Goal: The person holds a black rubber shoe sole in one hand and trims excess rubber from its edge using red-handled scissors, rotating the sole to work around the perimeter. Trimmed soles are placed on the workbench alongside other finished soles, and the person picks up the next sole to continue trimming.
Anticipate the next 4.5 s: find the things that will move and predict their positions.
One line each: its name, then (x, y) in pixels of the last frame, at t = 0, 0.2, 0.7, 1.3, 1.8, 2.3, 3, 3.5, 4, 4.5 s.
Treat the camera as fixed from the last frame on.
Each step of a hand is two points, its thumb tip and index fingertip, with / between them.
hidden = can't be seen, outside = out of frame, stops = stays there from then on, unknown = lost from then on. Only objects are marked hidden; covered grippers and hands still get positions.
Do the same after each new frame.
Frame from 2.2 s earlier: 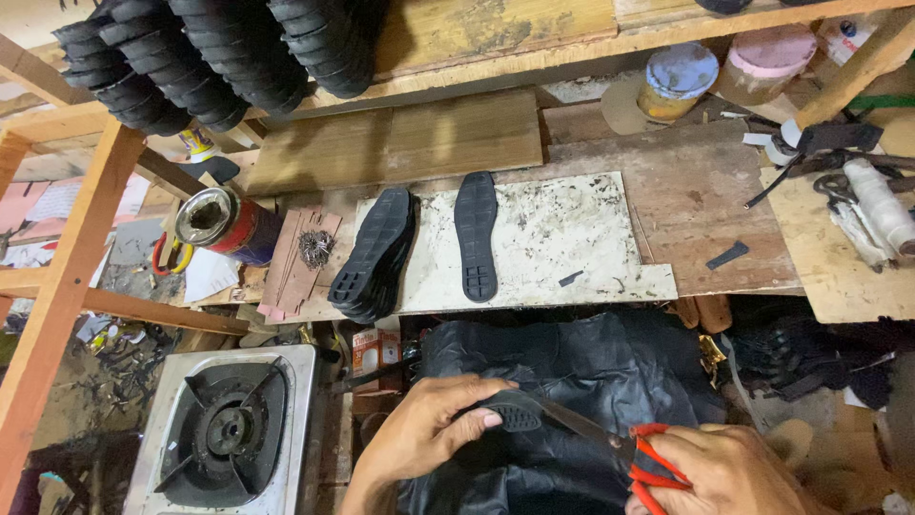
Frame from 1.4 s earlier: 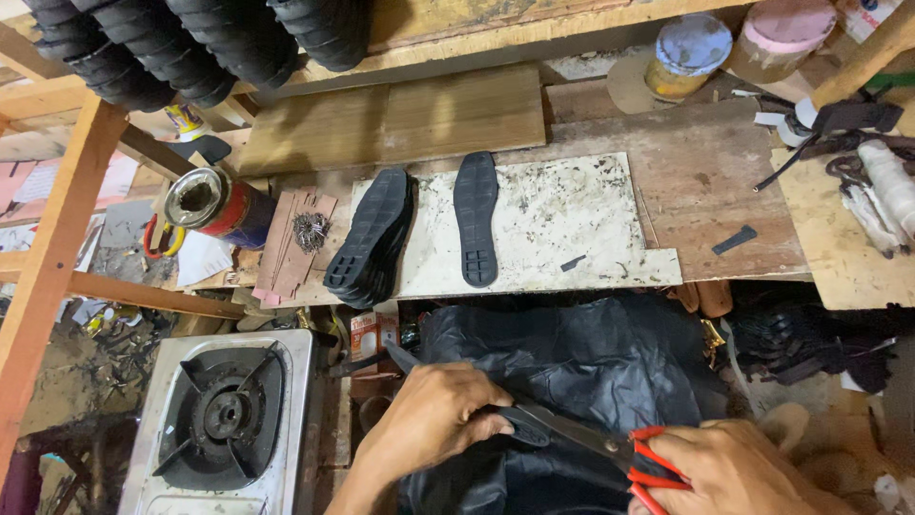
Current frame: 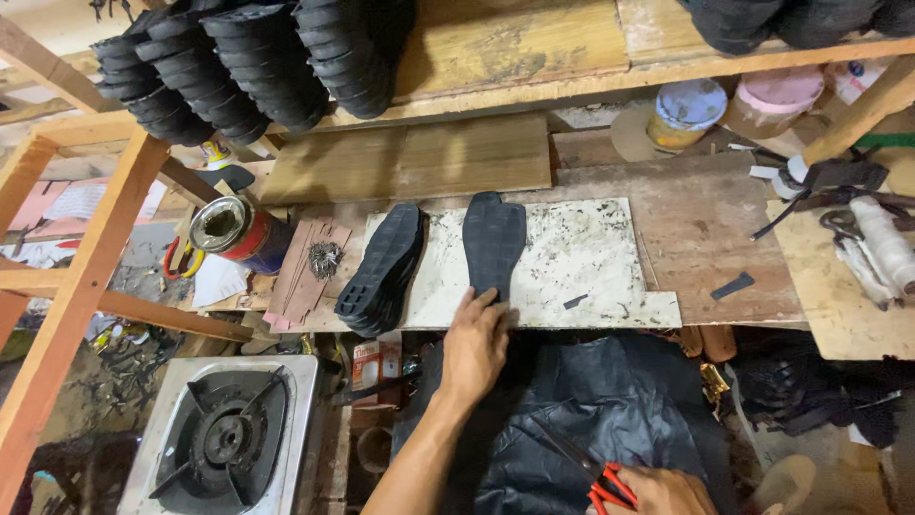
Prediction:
red-handled scissors: (593, 471) (594, 472) (593, 472) (590, 472) (596, 470) (593, 469) (599, 457) (588, 456) (588, 439) (609, 444)
black rubber shoe sole: (380, 259) (380, 259) (380, 259) (383, 247) (383, 248) (381, 252) (429, 314) (440, 344) (451, 334) (478, 317)
left hand: (503, 328)/(505, 304) (494, 303)/(487, 285) (510, 312)/(500, 291) (381, 276)/(366, 259) (387, 277)/(381, 265) (422, 294)/(403, 264) (462, 346)/(455, 320) (463, 373)/(448, 338) (473, 364)/(460, 325) (502, 354)/(492, 325)
right hand: (590, 508)/(602, 470) (588, 504)/(601, 454) (582, 493)/(601, 450) (586, 500)/(604, 456) (591, 504)/(606, 456) (592, 503)/(604, 451) (592, 495)/(607, 467) (578, 499)/(599, 450) (579, 485)/(587, 433) (611, 491)/(618, 427)

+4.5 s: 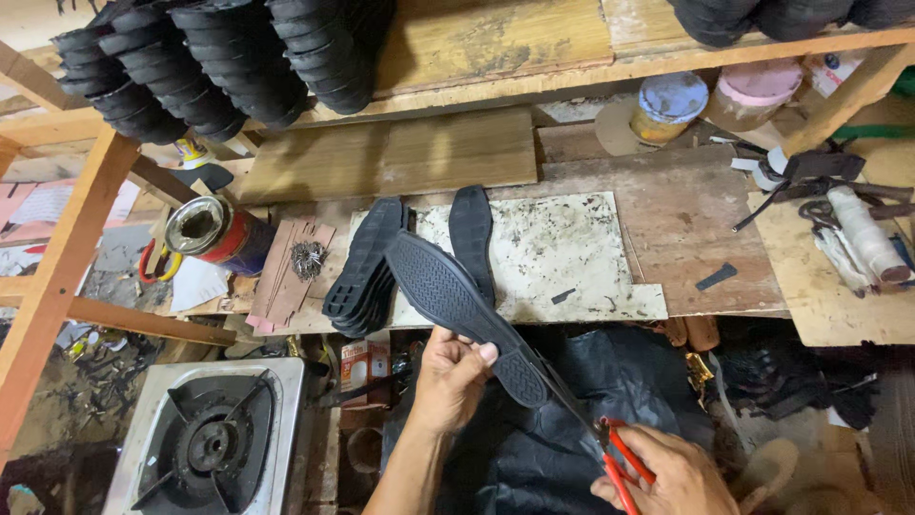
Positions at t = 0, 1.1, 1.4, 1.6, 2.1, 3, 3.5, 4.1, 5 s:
red-handled scissors: (599, 436) (592, 439) (590, 452) (586, 443) (581, 450) (580, 446) (577, 449) (562, 428) (568, 433)
black rubber shoe sole: (466, 315) (509, 361) (481, 342) (497, 361) (505, 377) (516, 381) (516, 396) (512, 397) (512, 405)
left hand: (491, 351)/(480, 323) (502, 374)/(510, 345) (489, 355)/(485, 336) (509, 372)/(505, 346) (512, 387)/(508, 358) (503, 377)/(506, 345) (504, 381)/(497, 353) (499, 389)/(493, 360) (500, 398)/(495, 362)
right hand: (602, 483)/(607, 420) (584, 475)/(594, 442) (587, 495)/(594, 464) (577, 485)/(588, 445) (575, 486)/(578, 453) (572, 485)/(582, 461) (568, 482)/(575, 463) (548, 469)/(566, 416) (559, 476)/(575, 420)

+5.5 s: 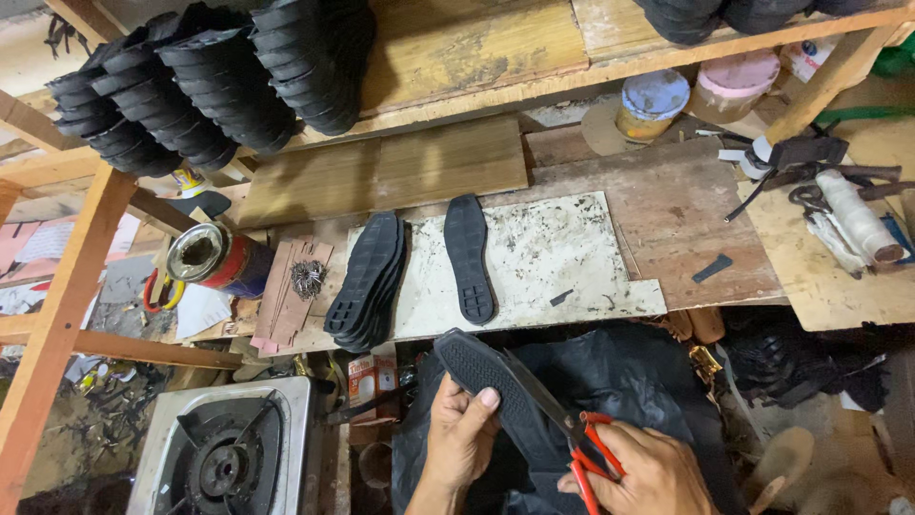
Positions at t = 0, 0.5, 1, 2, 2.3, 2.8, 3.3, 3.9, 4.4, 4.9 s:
red-handled scissors: (573, 432) (576, 429) (575, 426) (589, 432) (598, 436) (619, 446) (610, 441) (608, 455) (606, 392) (603, 415)
black rubber shoe sole: (515, 411) (523, 414) (526, 422) (520, 426) (510, 420) (501, 421) (498, 431) (509, 442) (570, 445) (487, 393)
left hand: (490, 392)/(490, 365) (500, 403)/(499, 369) (508, 414)/(511, 378) (499, 409)/(511, 386) (496, 407)/(506, 391) (490, 413)/(501, 383) (485, 424)/(500, 393) (499, 434)/(515, 408) (546, 447)/(543, 400) (497, 409)/(501, 382)
right hand: (570, 485)/(586, 427) (575, 481)/(585, 417) (576, 479)/(583, 416) (587, 479)/(590, 421) (597, 488)/(602, 440) (628, 504)/(628, 477) (626, 494)/(618, 446) (620, 506)/(630, 469) (589, 439)/(600, 425) (581, 458)/(590, 430)

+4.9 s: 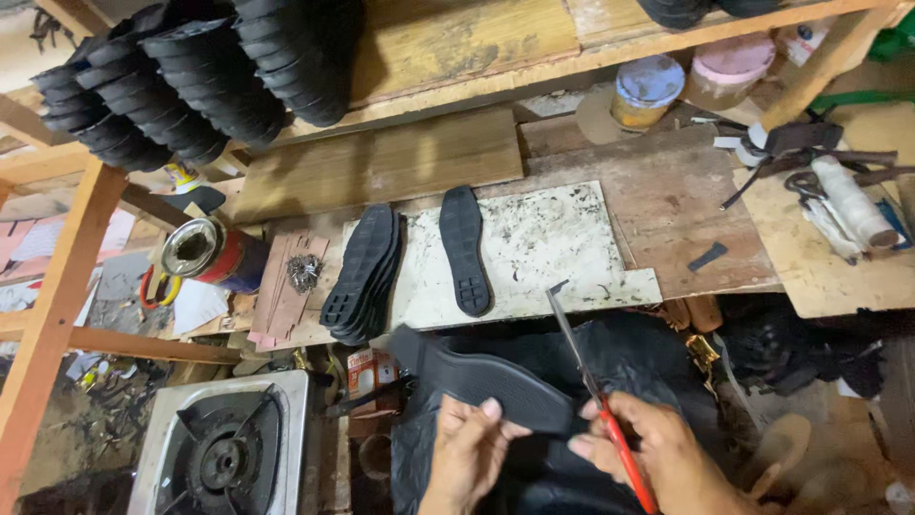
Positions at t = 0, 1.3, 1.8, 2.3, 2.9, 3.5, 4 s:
red-handled scissors: (599, 403) (594, 447) (589, 445) (588, 448) (587, 454) (590, 458) (587, 463)
black rubber shoe sole: (483, 383) (440, 378) (458, 383) (471, 392) (484, 406) (491, 412) (510, 427)
left hand: (493, 399)/(497, 372) (459, 397)/(455, 371) (472, 407)/(472, 378) (489, 421)/(488, 386) (474, 404)/(464, 373) (479, 409)/(469, 373) (498, 417)/(489, 380)
right hand: (577, 446)/(586, 419) (600, 503)/(613, 453) (595, 500)/(599, 431) (595, 495)/(607, 452) (597, 507)/(598, 444) (599, 512)/(604, 469) (593, 513)/(596, 469)

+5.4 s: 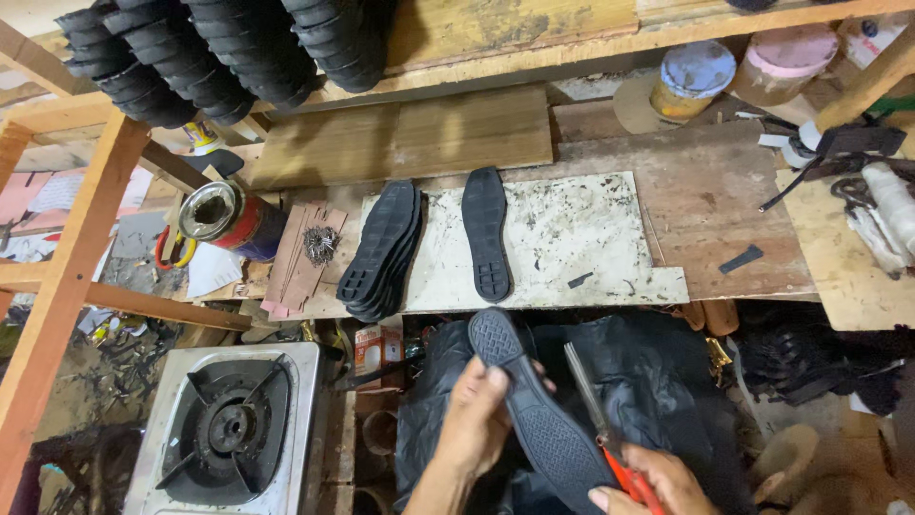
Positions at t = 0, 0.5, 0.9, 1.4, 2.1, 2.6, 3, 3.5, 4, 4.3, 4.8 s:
red-handled scissors: (605, 441) (575, 399) (591, 419) (624, 447) (627, 416) (596, 407) (613, 414) (617, 431) (644, 426) (629, 441) (611, 440)
black rubber shoe sole: (538, 413) (528, 381) (519, 393) (514, 416) (475, 408) (511, 440) (501, 457) (504, 478) (494, 467) (441, 267) (483, 232)
left hand: (503, 377)/(515, 369) (516, 388)/(524, 364) (512, 399)/(523, 372) (504, 423)/(518, 385) (504, 438)/(503, 344) (479, 371)/(537, 377) (493, 386)/(528, 450) (509, 415)/(535, 463) (514, 416)/(536, 446) (423, 293)/(369, 265) (506, 284)/(493, 266)
right hand: (593, 489)/(590, 459) (562, 458)/(583, 382) (586, 475)/(600, 410) (644, 501)/(658, 464) (632, 472)/(639, 422) (598, 449)/(614, 388) (626, 459)/(637, 407) (641, 478)/(648, 421) (679, 478)/(677, 452) (651, 490)/(653, 470) (618, 472)/(623, 437)

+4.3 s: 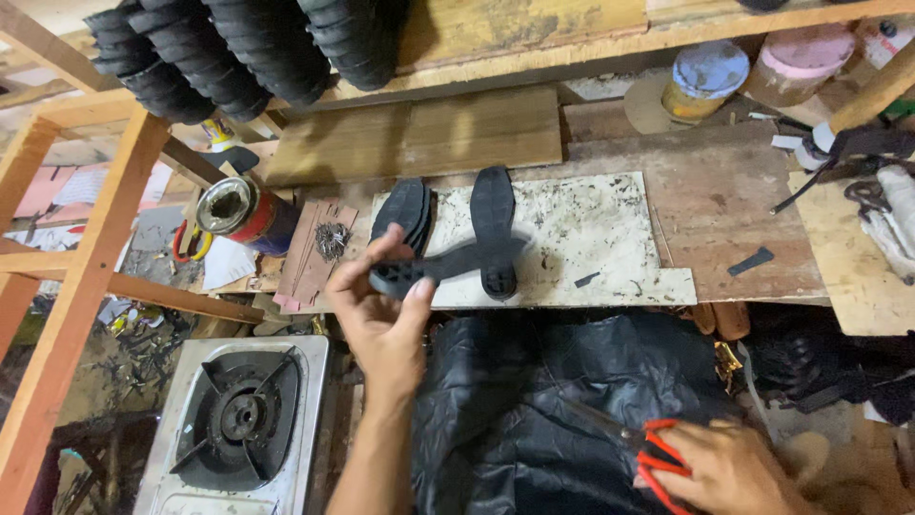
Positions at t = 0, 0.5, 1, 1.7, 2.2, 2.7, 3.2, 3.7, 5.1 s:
red-handled scissors: (633, 442) (615, 441) (617, 438) (617, 437) (617, 435) (594, 442) (596, 452) (593, 445) (589, 455)
black rubber shoe sole: (448, 263) (491, 230) stops
black rubber shoe sole: (395, 225) (395, 225) (395, 225) (392, 228) (487, 340) (466, 342) (481, 354) (497, 361) (500, 372)
left hand: (430, 288)/(378, 260) (512, 282)/(500, 264) (514, 284)/(502, 263) (396, 256)/(380, 240) (501, 363)/(510, 347) (488, 371)/(471, 329) (489, 392)/(487, 352) (513, 393)/(502, 358) (501, 377)/(499, 348)
right hand: (655, 491)/(658, 472) (622, 473)/(628, 438) (611, 465)/(627, 424) (610, 458)/(626, 414) (618, 464)/(630, 423) (590, 487)/(605, 428) (593, 499)/(604, 452) (589, 495)/(605, 445) (581, 502)/(590, 466)

